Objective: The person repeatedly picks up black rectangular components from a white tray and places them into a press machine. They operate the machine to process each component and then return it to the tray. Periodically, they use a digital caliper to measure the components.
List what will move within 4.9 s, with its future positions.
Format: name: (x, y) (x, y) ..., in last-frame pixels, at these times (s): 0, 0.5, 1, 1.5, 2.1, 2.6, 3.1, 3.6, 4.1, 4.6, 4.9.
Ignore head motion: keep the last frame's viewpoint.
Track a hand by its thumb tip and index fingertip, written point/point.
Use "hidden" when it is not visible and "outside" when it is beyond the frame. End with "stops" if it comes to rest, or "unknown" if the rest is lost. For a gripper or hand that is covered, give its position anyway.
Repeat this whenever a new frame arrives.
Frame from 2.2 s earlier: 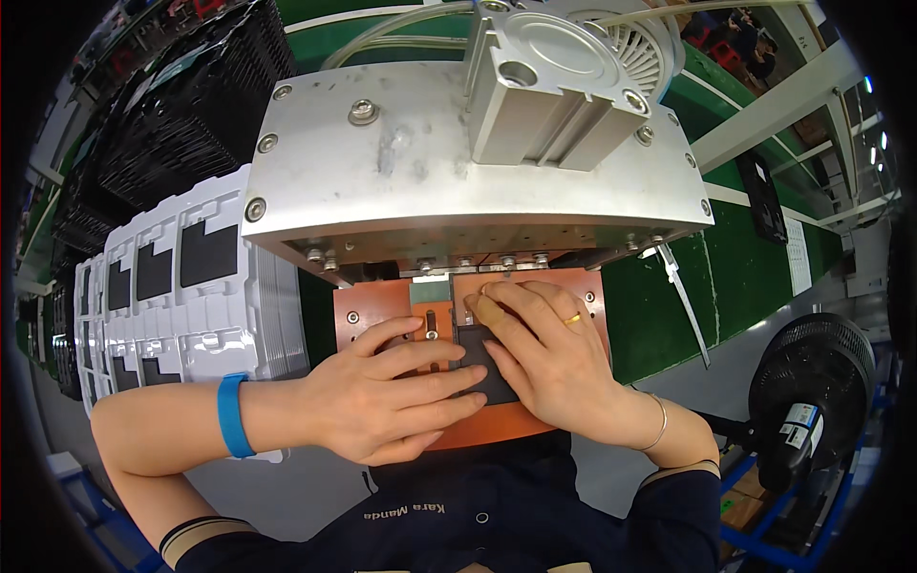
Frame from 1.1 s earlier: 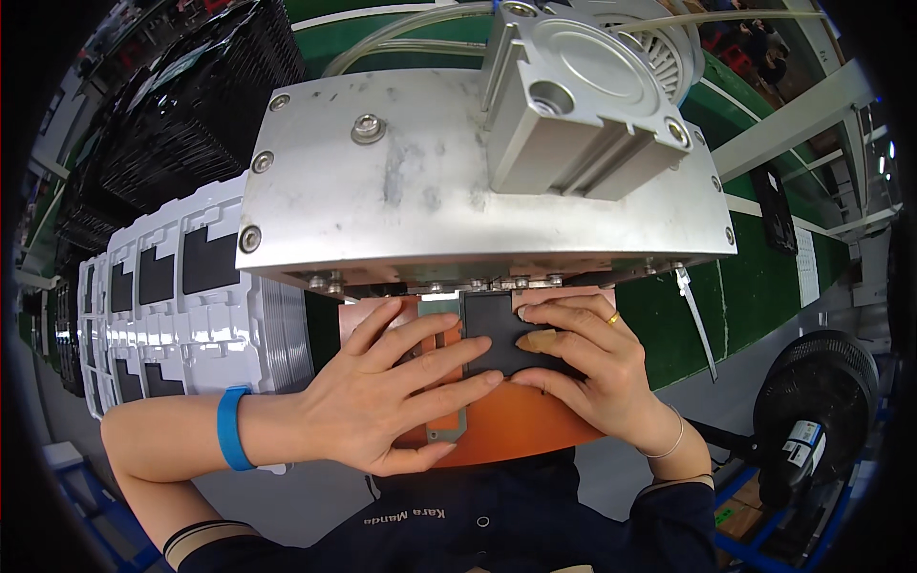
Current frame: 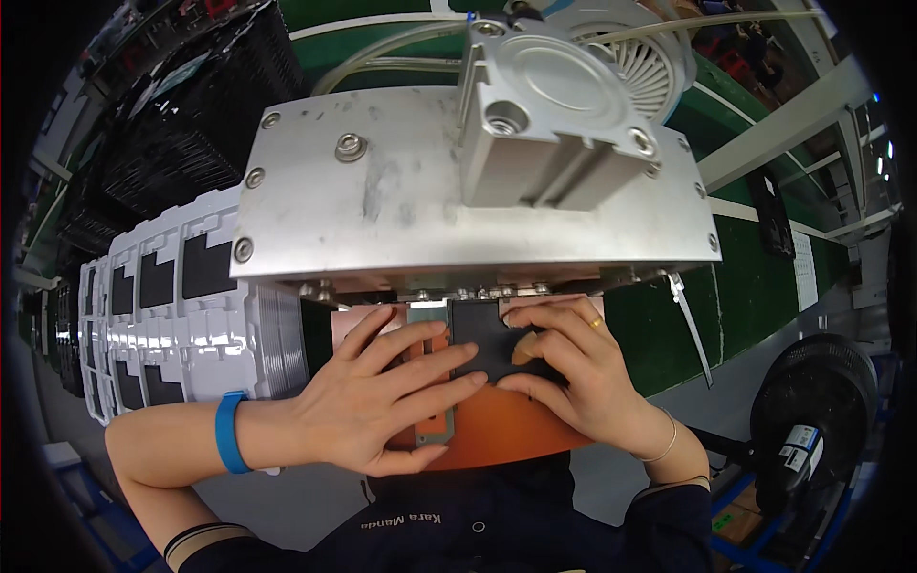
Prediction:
black L-shaped component: (487, 341) (524, 349) (453, 467) (412, 381) (435, 396) (435, 395) (431, 393) (433, 391) (206, 364) (239, 375) (225, 371)
digital caliper: (686, 318) (686, 318) (686, 318) (682, 293) (620, 404) (602, 415) (606, 435) (599, 442) (704, 336) (682, 302) (679, 303)
left hand: (436, 447)/(472, 383) (443, 438)/(469, 374) (458, 500)/(470, 455) (448, 431)/(444, 380) (463, 442)/(457, 415) (464, 441)/(459, 409) (462, 434)/(456, 412) (465, 431)/(456, 408) (207, 408)/(201, 370) (242, 425)/(221, 380) (113, 331)/(107, 330)
right hand: (509, 383)/(523, 356) (542, 373)/(568, 337) (556, 451)/(570, 448) (677, 302)/(687, 287) (596, 413)/(629, 363) (576, 419)/(603, 375) (582, 428)/(607, 390) (574, 430)/(598, 393) (679, 333)/(706, 298) (668, 284)/(682, 270) (668, 288)/(683, 272)

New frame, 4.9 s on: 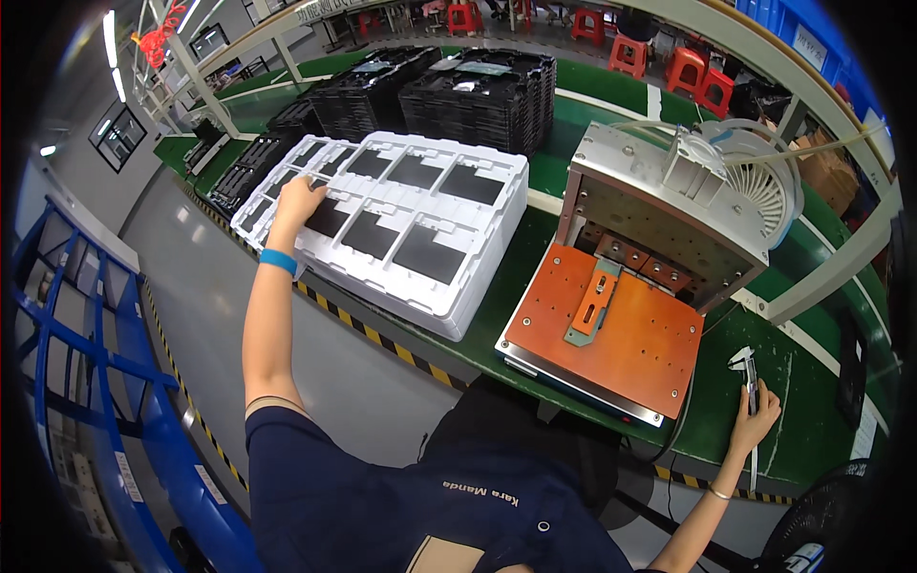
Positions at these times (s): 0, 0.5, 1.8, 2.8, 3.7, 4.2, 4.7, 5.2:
left hand: (327, 186)/(317, 183) (341, 167)/(321, 178) (226, 217)/(235, 221) (256, 214)/(251, 217) (256, 224)/(238, 244) (260, 235)/(241, 243) (264, 236)/(246, 240) (263, 242)/(243, 244)
right hand: (748, 392)/(764, 383) (738, 412)/(750, 403) (742, 411)/(747, 406) (743, 408)/(749, 404) (738, 415)/(743, 412) (757, 382)/(775, 370) (492, 196)/(496, 181) (479, 211)/(509, 181)

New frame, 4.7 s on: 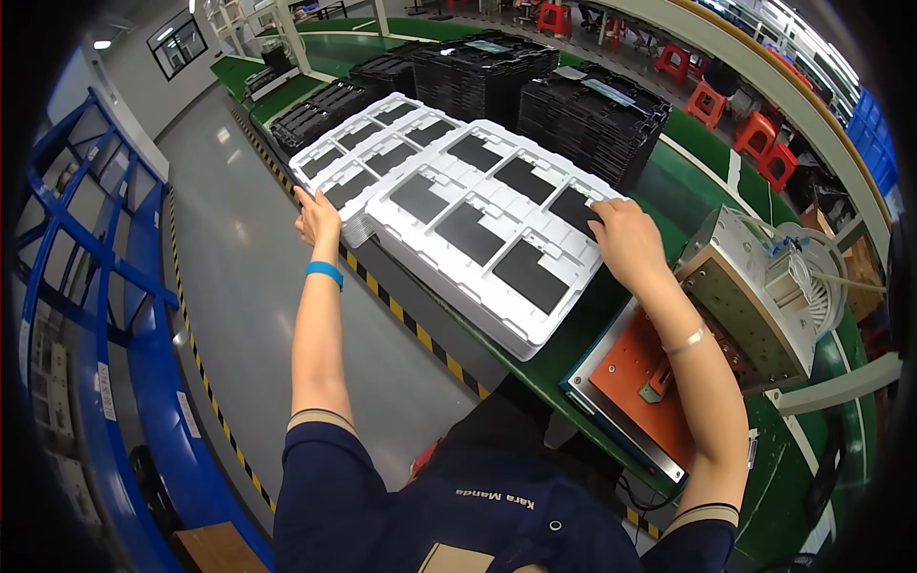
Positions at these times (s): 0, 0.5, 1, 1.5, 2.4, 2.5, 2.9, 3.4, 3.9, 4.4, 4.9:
black L-shaped component: (575, 209) (571, 209) (620, 281) (682, 405) (673, 400) (671, 399) (674, 399) (682, 377) (681, 378) (680, 383) (687, 374)
black L-shaped component: (474, 152) (474, 152) (474, 162) (492, 177) (533, 214) stops
left hand: (320, 189)/(297, 188) (316, 195)/(293, 191) (482, 143)/(481, 131) (502, 144)/(481, 144) (627, 286)/(625, 274) (639, 374)/(646, 352) (628, 417)/(645, 399) (635, 412)/(658, 390) (636, 413)/(665, 391) stops
right hand: (592, 227)/(599, 213) (567, 234)/(600, 212) (630, 304)/(644, 280) (683, 419)/(697, 401) (681, 398)/(692, 369) (680, 401)/(686, 373) (678, 405)/(695, 378) (676, 414)/(695, 392) (678, 411)/(695, 391) (676, 413)/(693, 396) (681, 406)/(698, 388)

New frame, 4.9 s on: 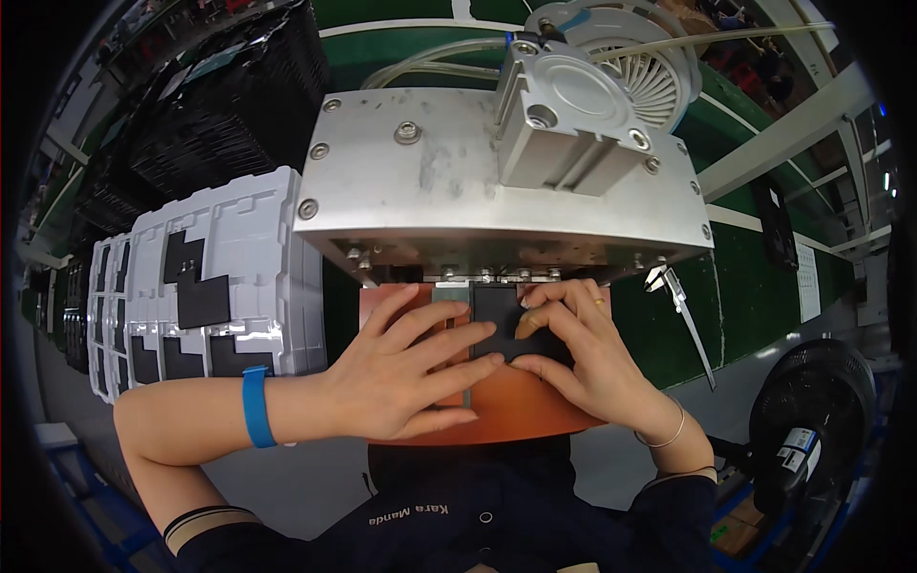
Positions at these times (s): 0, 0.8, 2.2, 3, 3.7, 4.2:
black L-shaped component: (502, 324) (553, 376) (145, 321) (114, 289) (155, 261) (146, 266)
black L-shaped component: (203, 301) (203, 301) (203, 301) (203, 301) (205, 295) (488, 347)
left hand: (464, 416)/(490, 363) (477, 394)/(470, 360) (108, 328)/(115, 313) (91, 289)/(103, 287) (179, 287)/(164, 257) (257, 363)/(233, 308)
right hand: (525, 362)/(530, 331) (570, 379)/(593, 350) (559, 309)/(556, 279) (506, 377)/(503, 361) (231, 317)/(216, 286) (513, 387)/(507, 343)

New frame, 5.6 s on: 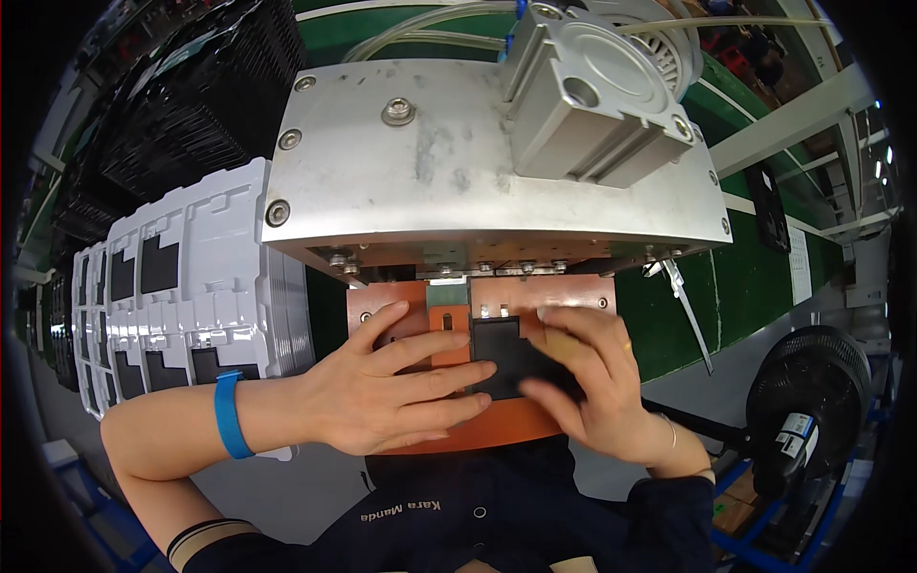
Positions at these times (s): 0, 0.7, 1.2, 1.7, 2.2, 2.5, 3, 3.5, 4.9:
black L-shaped component: (503, 358) (501, 325) (500, 334) (497, 324) (534, 339) (386, 375) (223, 241) (209, 245) (209, 245)
black L-shaped component: (159, 265) (159, 265) (159, 265) (159, 265) (159, 265) (159, 265) (159, 265) (159, 265) (516, 341)
black L-shaped component: (165, 372) (165, 372) (165, 372) (165, 372) (165, 372) (165, 372) (165, 372) (193, 382) (237, 303)
left hand: (434, 432)/(473, 401) (451, 444)/(486, 381) (449, 439)/(486, 379) (444, 434)/(479, 385) (441, 395)/(468, 347) (326, 387)/(327, 344) (179, 253)/(159, 229) (188, 356)/(179, 357) (251, 236)/(229, 255)
right hand: (525, 373)/(529, 332) (523, 367)/(528, 329) (522, 369)/(530, 335) (520, 366)/(530, 333) (549, 370)/(562, 330) (476, 416)/(491, 368) (376, 424)/(359, 393) (222, 219)/(220, 205) (526, 371)/(530, 331)

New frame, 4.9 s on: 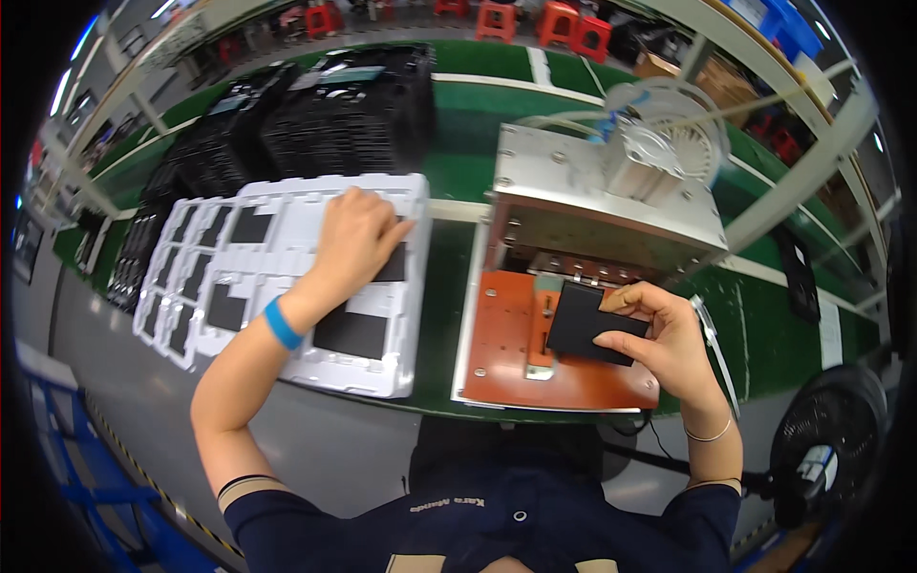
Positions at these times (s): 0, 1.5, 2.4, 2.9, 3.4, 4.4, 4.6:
black L-shaped component: (590, 324) (571, 356) (575, 331) (574, 339) (574, 348) stops
black L-shaped component: (388, 262) (405, 232) stops
left hand: (407, 222)/(384, 231) (525, 410)/(540, 378) (527, 410)/(561, 362) (529, 412)/(563, 361) (532, 405)/(565, 356) (535, 398)/(562, 356) (530, 404)/(558, 360)
right hand: (597, 338)/(603, 309) (592, 365)/(598, 328) (590, 356)/(600, 328) (590, 360)/(601, 335) stops

